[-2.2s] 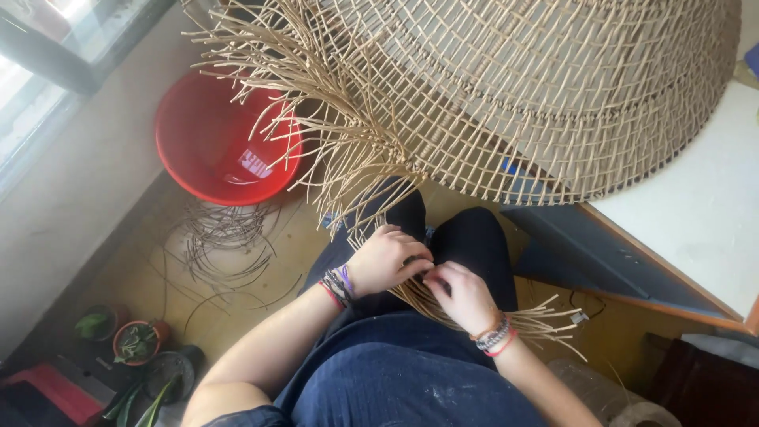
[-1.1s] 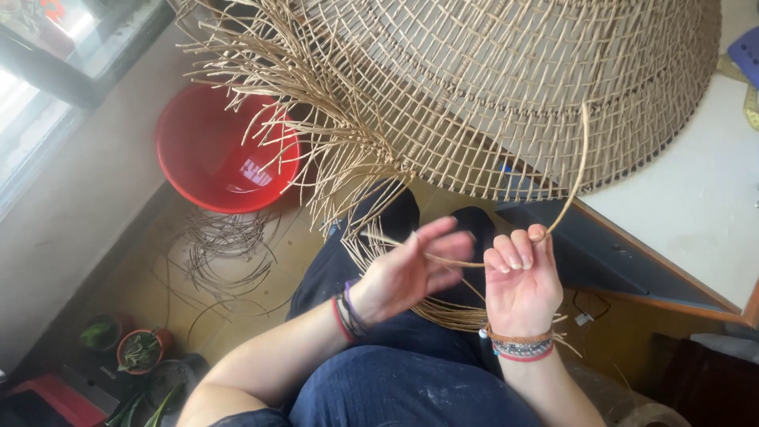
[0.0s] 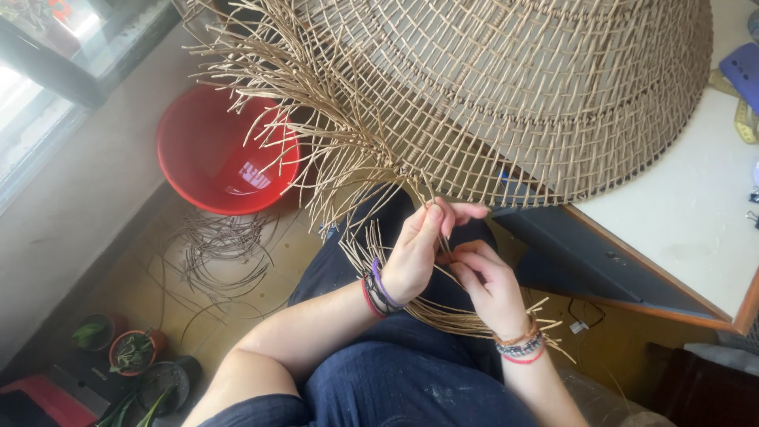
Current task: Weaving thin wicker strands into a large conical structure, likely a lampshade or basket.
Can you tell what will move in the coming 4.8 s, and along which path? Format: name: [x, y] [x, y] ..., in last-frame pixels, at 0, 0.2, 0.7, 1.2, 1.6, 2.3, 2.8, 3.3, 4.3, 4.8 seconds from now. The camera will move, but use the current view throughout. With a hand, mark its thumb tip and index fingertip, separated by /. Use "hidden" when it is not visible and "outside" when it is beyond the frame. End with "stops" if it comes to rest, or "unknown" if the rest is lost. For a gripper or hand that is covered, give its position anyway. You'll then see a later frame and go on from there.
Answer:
thin wicker strand: [446, 243] [444, 242] [496, 232] [458, 206] [429, 193] [438, 215] [430, 202] [428, 209] [416, 214] [421, 215]
left hand: [436, 202]/[449, 237] [430, 198]/[443, 232] [419, 219]/[420, 212] [435, 232]/[424, 194] [431, 208]/[430, 213] [436, 215]/[432, 214] [432, 192]/[431, 177] [410, 196]/[418, 220] [409, 231]/[405, 246] [424, 233]/[435, 241]
right hand: [452, 263]/[446, 263] [451, 260]/[439, 264] [524, 254]/[513, 241] [480, 220]/[469, 212] [427, 195]/[429, 173] [424, 235]/[440, 235] [433, 219]/[428, 219] [442, 217]/[443, 212] [411, 256]/[412, 254] [447, 188]/[446, 157]

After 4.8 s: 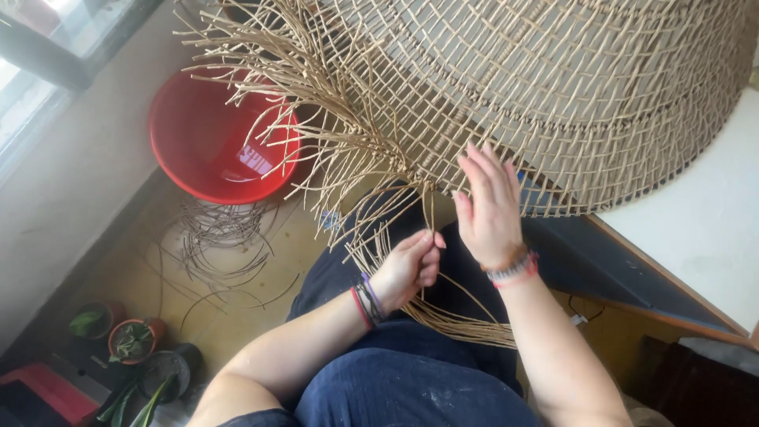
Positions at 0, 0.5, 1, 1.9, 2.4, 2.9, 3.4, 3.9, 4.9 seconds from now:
thin wicker strand: [428, 213] [424, 181] [404, 204] hidden hidden hidden hidden hidden hidden
thin wicker strand: hidden hidden hidden [593, 273] [487, 298] [453, 256] [471, 247] [548, 231] [457, 209]
left hand: [430, 232]/[441, 241] [412, 157]/[419, 178] [383, 234]/[391, 214] [485, 295]/[507, 300] [440, 221]/[462, 198] [442, 219]/[466, 227] [458, 213]/[484, 210] [428, 224]/[416, 185] [453, 210]/[441, 188]
right hand: [458, 188]/[458, 156] [448, 177]/[447, 138] [456, 218]/[457, 215] [634, 266]/[603, 273] [494, 274]/[483, 271] [467, 266]/[459, 272] [481, 273]/[468, 286] [562, 265]/[570, 241] [467, 218]/[468, 212]

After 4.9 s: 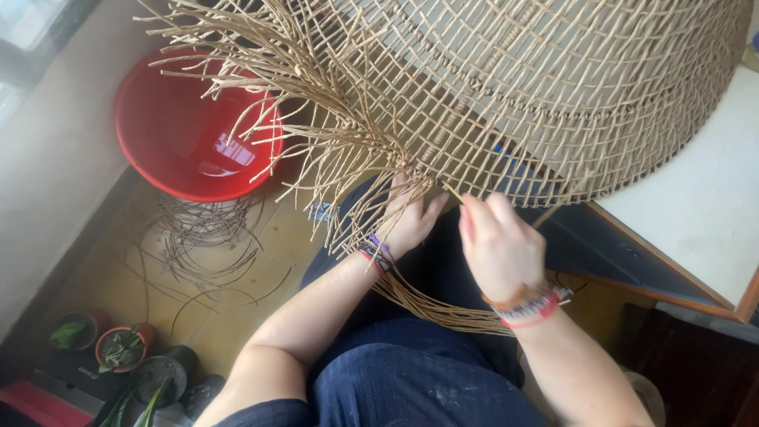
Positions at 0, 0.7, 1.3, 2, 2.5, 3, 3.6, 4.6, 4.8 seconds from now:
thin wicker strand: [454, 193] [433, 214] [449, 197] [435, 186] [435, 185] [422, 200] [400, 190] [382, 198] hidden
left hand: [449, 195]/[436, 173] [426, 263]/[416, 259] [463, 190]/[454, 155] [424, 114]/[435, 139] [428, 121]/[441, 151] [418, 214]/[436, 221] [377, 203]/[378, 226] [353, 235]/[343, 218] [355, 252]/[338, 250]
right hand: [464, 203]/[466, 197] [439, 248]/[420, 233] [456, 215]/[446, 213] [437, 211]/[442, 224] [435, 212]/[432, 221] [417, 265]/[424, 252] [443, 153]/[464, 111] [417, 288]/[418, 287] [423, 285]/[424, 282]

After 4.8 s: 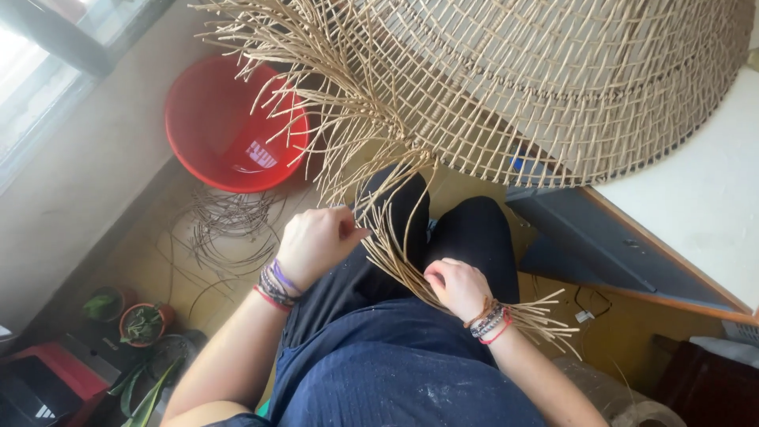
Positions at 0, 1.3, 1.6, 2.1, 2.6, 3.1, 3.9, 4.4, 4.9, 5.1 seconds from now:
thin wicker strand: hidden [475, 262] [442, 223] [496, 234] [494, 185] [450, 175] [457, 194] [454, 174] [449, 183] [441, 177]
left hand: [362, 237]/[345, 235] [429, 185]/[455, 156] [427, 185]/[449, 209] [444, 193]/[471, 191] [453, 211]/[433, 164] [451, 187]/[445, 195] [448, 222]/[438, 214] [463, 171]/[454, 135] [447, 178]/[445, 204] [427, 144]/[431, 167]
right hand: [428, 279]/[429, 276] [483, 247]/[476, 249] [454, 251]/[447, 248] [507, 260]/[493, 261] [519, 211]/[511, 193] [454, 178]/[456, 154] [443, 236]/[446, 224] [453, 199]/[451, 196] [451, 200]/[454, 195] [444, 199]/[441, 208]

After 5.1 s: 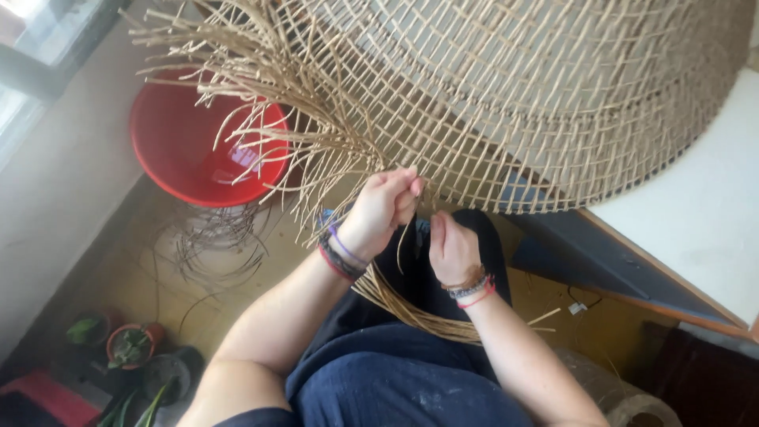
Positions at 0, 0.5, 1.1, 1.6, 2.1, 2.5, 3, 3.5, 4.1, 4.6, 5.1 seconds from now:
thin wicker strand: hidden hidden hidden [446, 309] [545, 266] [475, 285] [463, 249] [496, 251] [480, 210] [446, 190] [439, 223]
left hand: [412, 167]/[417, 191] [417, 151]/[424, 177] [394, 296]/[373, 287] [411, 259]/[406, 276] [414, 220]/[442, 218] [453, 223]/[479, 200] [463, 228]/[490, 243] [452, 233]/[457, 200] [446, 228]/[427, 179] [446, 205]/[446, 197] [426, 266]/[422, 253]
right hand: [434, 216]/[431, 224] [416, 224]/[421, 232] [416, 295]/[414, 293] [464, 321]/[458, 320] [580, 255]/[570, 247] [493, 257]/[483, 260] [463, 268]/[456, 270] [512, 264]/[496, 268] [501, 233]/[492, 216] [447, 201]/[455, 170] [436, 266]/[422, 241]

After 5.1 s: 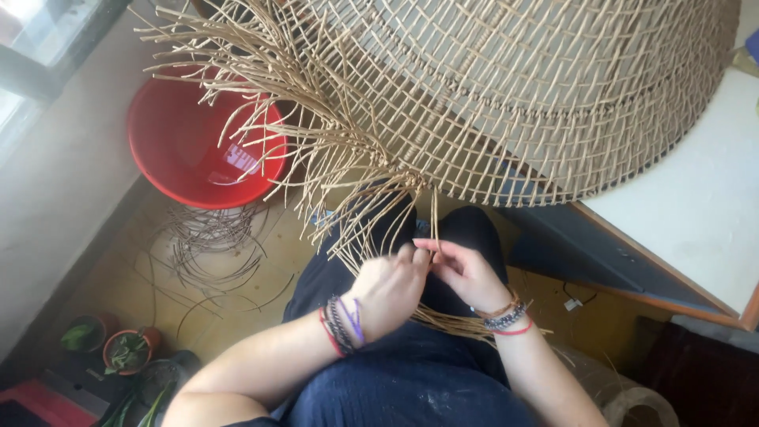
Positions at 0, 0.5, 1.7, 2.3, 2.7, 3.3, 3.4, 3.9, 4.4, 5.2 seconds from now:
thin wicker strand: [435, 223] [446, 197] [431, 194] [402, 193] [396, 195] hidden hidden hidden hidden hidden
thin wicker strand: hidden hidden hidden hidden hidden [428, 276] [429, 278] [552, 271] [478, 284] [444, 247]
left hand: [422, 266]/[418, 253] [462, 204]/[445, 161] [423, 135]/[434, 159] [376, 207]/[375, 231] [356, 193]/[367, 215] [432, 275]/[424, 269] [425, 260]/[410, 263] [451, 277]/[478, 292] [429, 216]/[454, 208] [443, 211]/[466, 196]
right hand: [432, 266]/[418, 241] [448, 224]/[449, 214] [434, 232]/[433, 236] [438, 188]/[446, 151] [461, 207]/[466, 183] [433, 280]/[433, 282] [441, 282]/[437, 284] [577, 266]/[574, 263] [504, 249]/[489, 255] [452, 268]/[435, 275]

